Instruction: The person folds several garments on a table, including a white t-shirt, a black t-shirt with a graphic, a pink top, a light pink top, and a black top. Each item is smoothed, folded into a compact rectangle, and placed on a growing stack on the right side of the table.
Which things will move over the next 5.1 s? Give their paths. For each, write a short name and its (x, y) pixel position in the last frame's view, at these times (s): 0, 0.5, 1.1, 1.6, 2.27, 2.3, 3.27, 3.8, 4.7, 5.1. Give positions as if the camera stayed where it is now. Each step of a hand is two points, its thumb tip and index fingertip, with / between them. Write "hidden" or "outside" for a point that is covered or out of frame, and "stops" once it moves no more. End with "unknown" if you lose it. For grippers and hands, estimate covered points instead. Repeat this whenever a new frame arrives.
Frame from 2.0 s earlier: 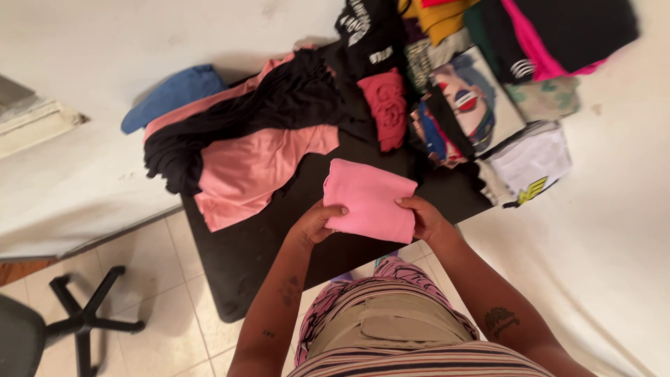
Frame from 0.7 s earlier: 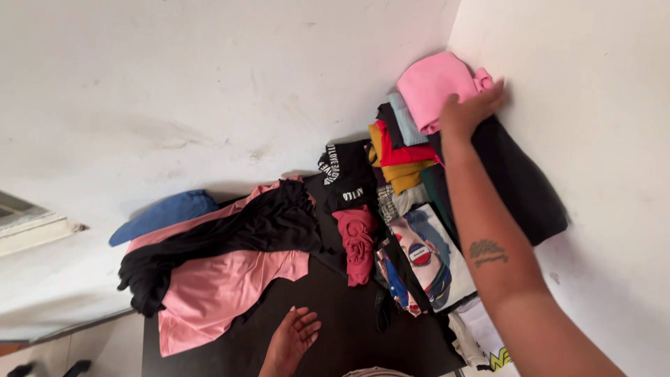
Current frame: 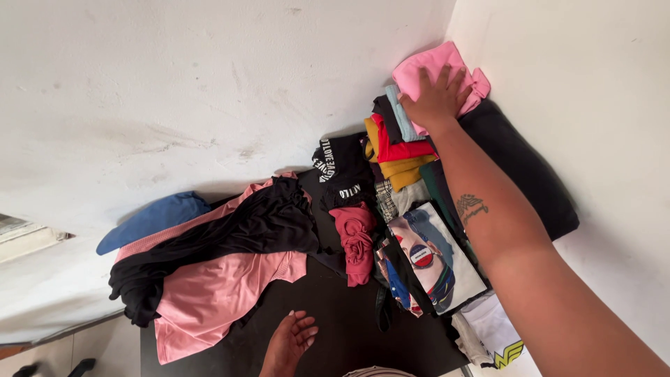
black ruffled top: (218, 239) (218, 239) (218, 239) (235, 230) (182, 288) (182, 295) outside outside (234, 336) outside
left hand: (292, 313)/(304, 314) (285, 323)/(299, 324) (251, 349)/(260, 348) outside (227, 368)/(214, 345) (230, 369)/(213, 341) outside outside outside outside
right hand: (401, 93)/(423, 66) (376, 98)/(392, 76) (280, 261)/(278, 251) (308, 255)/(307, 239) (249, 336)/(243, 328) (248, 350)/(241, 341) (378, 363)/(375, 363) (435, 275)/(430, 271) (447, 255)/(447, 254) (427, 354)/(437, 352)

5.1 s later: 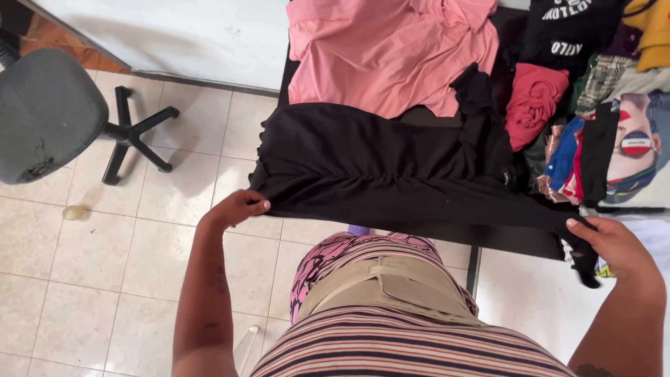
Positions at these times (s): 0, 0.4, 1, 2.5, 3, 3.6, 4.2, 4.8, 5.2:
black ruffled top: (393, 168) (398, 177) (393, 164) (384, 155) (393, 157) (405, 157) (460, 120) outside (436, 131)
left hand: (271, 207)/(264, 213) (272, 201)/(255, 206) (277, 150)/(273, 148) (336, 140)/(335, 125) (381, 150)/(375, 134) (403, 136)/(404, 143) (466, 79)/(471, 61) (499, 21)/(491, 21) (401, 190)/(392, 193)
right hand: (567, 220)/(566, 226) (615, 202)/(605, 200) (538, 84)/(539, 78) (479, 158)/(479, 160) (432, 175)/(435, 178) (478, 146)/(462, 137) (524, 85)/(530, 68) (622, 19)/outside (463, 205)/(467, 201)

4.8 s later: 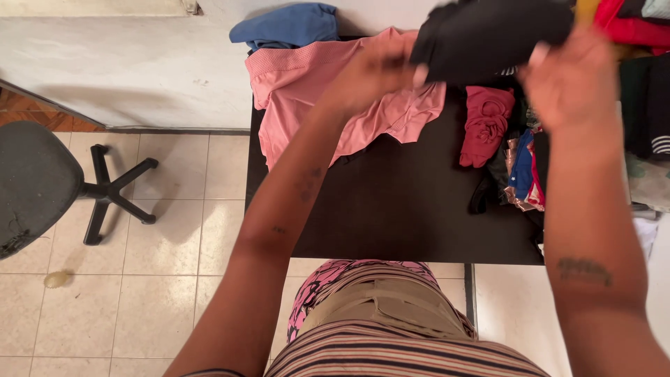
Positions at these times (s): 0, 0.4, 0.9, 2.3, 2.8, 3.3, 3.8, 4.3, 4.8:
black ruffled top: (492, 40) (397, 164) (393, 171) (396, 150) (399, 144) (398, 141) (396, 148) (398, 159) (396, 185)
left hand: (420, 77)/(414, 78) (374, 222)/(366, 226) (377, 210)/(367, 216) (367, 129)/(366, 128) (385, 89)/(378, 85) (360, 134)/(354, 132) (366, 217)/(368, 197) (367, 220)/(368, 207) (374, 216)/(372, 209)
right hand: (528, 61)/(533, 23) (437, 226)/(440, 222) (409, 200)/(417, 207) (421, 140)/(423, 130) (419, 139)/(423, 114) (422, 153)/(431, 149) (402, 217)/(413, 208) (420, 220)/(431, 222) (442, 220)/(440, 226)

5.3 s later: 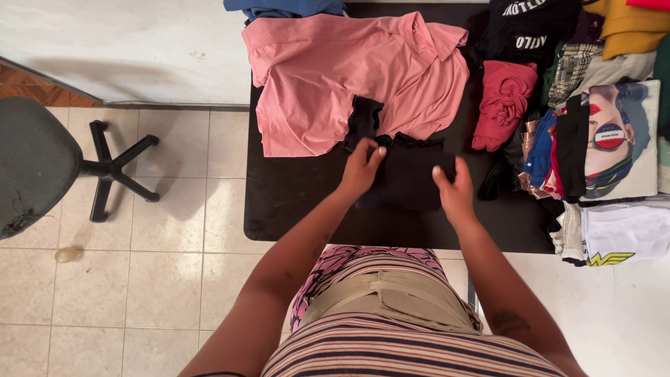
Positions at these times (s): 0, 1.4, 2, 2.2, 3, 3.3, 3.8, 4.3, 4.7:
black ruffled top: (403, 173) (399, 168) (403, 168) (406, 168) (405, 172) (424, 157) (491, 150) (632, 127) (639, 114)
left hand: (381, 149)/(376, 149) (371, 128)/(359, 131) (403, 191)/(401, 164) (397, 181)/(394, 169) (395, 163)/(378, 156) (438, 152)/(409, 144) (488, 138)/(485, 141) (652, 100)/(631, 112) (649, 82)/(591, 59)
right hand: (433, 167)/(445, 154) (377, 185)/(382, 153) (421, 174)/(419, 163) (421, 160)/(446, 153) (414, 167)/(424, 161) (425, 155)/(441, 144) (474, 207)/(472, 174) (648, 155)/(662, 142) (650, 135)/(657, 136)

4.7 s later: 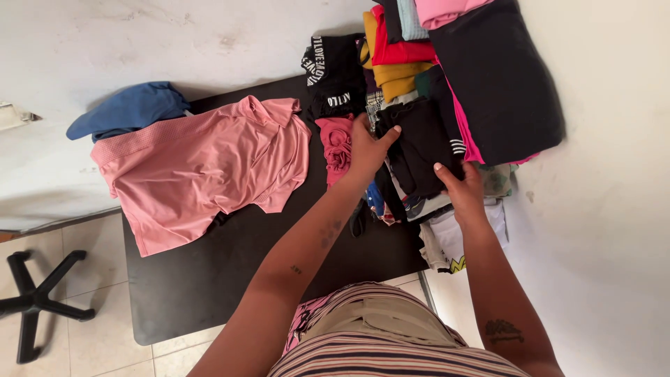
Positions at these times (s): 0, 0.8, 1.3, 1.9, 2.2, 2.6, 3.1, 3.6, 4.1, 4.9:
salmon pink t-shirt: (204, 168) (204, 168) (204, 168) (204, 168) (204, 168) (208, 188) (213, 238) (251, 250) (261, 266) (258, 262)
small dark navy garment: hidden hidden hidden hidden hidden hidden (133, 200) (133, 200) (133, 200) (252, 125)
left hand: (400, 127)/(366, 115) (437, 169)/(422, 113) (399, 174)/(386, 130) (242, 255)/(235, 247) (209, 272)/(203, 262) (192, 263)/(180, 245) (173, 321)/(177, 307) (192, 273)/(175, 258) (199, 272)/(189, 266) (230, 129)/(228, 130)
right hand: (431, 162)/(445, 159) (443, 165)/(453, 159) (439, 191)/(461, 170) (287, 240)/(276, 224) (279, 229)/(278, 210) (305, 248)/(306, 242) (326, 295)/(326, 285) (296, 245)/(298, 215) (319, 247)/(333, 235) (312, 247)/(327, 235)

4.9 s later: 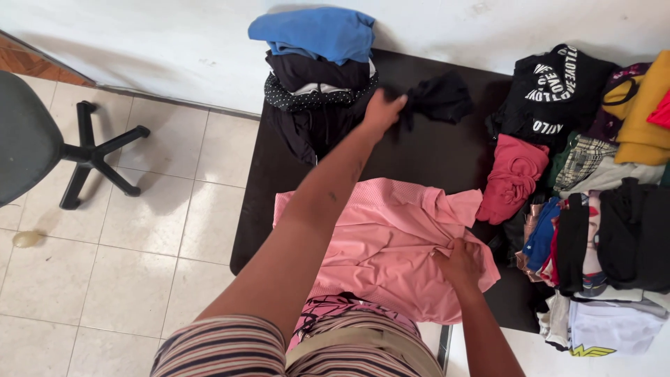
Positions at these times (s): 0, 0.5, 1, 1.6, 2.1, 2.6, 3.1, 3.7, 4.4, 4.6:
salmon pink t-shirt: (387, 246) (383, 238) (381, 235) (379, 244) (373, 198) (377, 222) (361, 241) (358, 234) stops
left hand: (408, 94)/(397, 91) (330, 137)/(326, 98) (304, 134)/(310, 96) (284, 193)/(282, 189) (252, 125)/(248, 124) (243, 174)/(231, 177) (247, 258)/(241, 248) (252, 205)/(239, 202) (236, 185)/(236, 195) (238, 183)/(227, 186)
right hand: (434, 252)/(451, 246) (433, 248)/(452, 244) (433, 247)/(451, 242) (461, 214)/(465, 205) (542, 140)/(541, 143) (519, 207)/(517, 208) (443, 321)/(444, 320) (455, 246)/(464, 237) (464, 219)/(466, 220) (474, 223)/(478, 226)

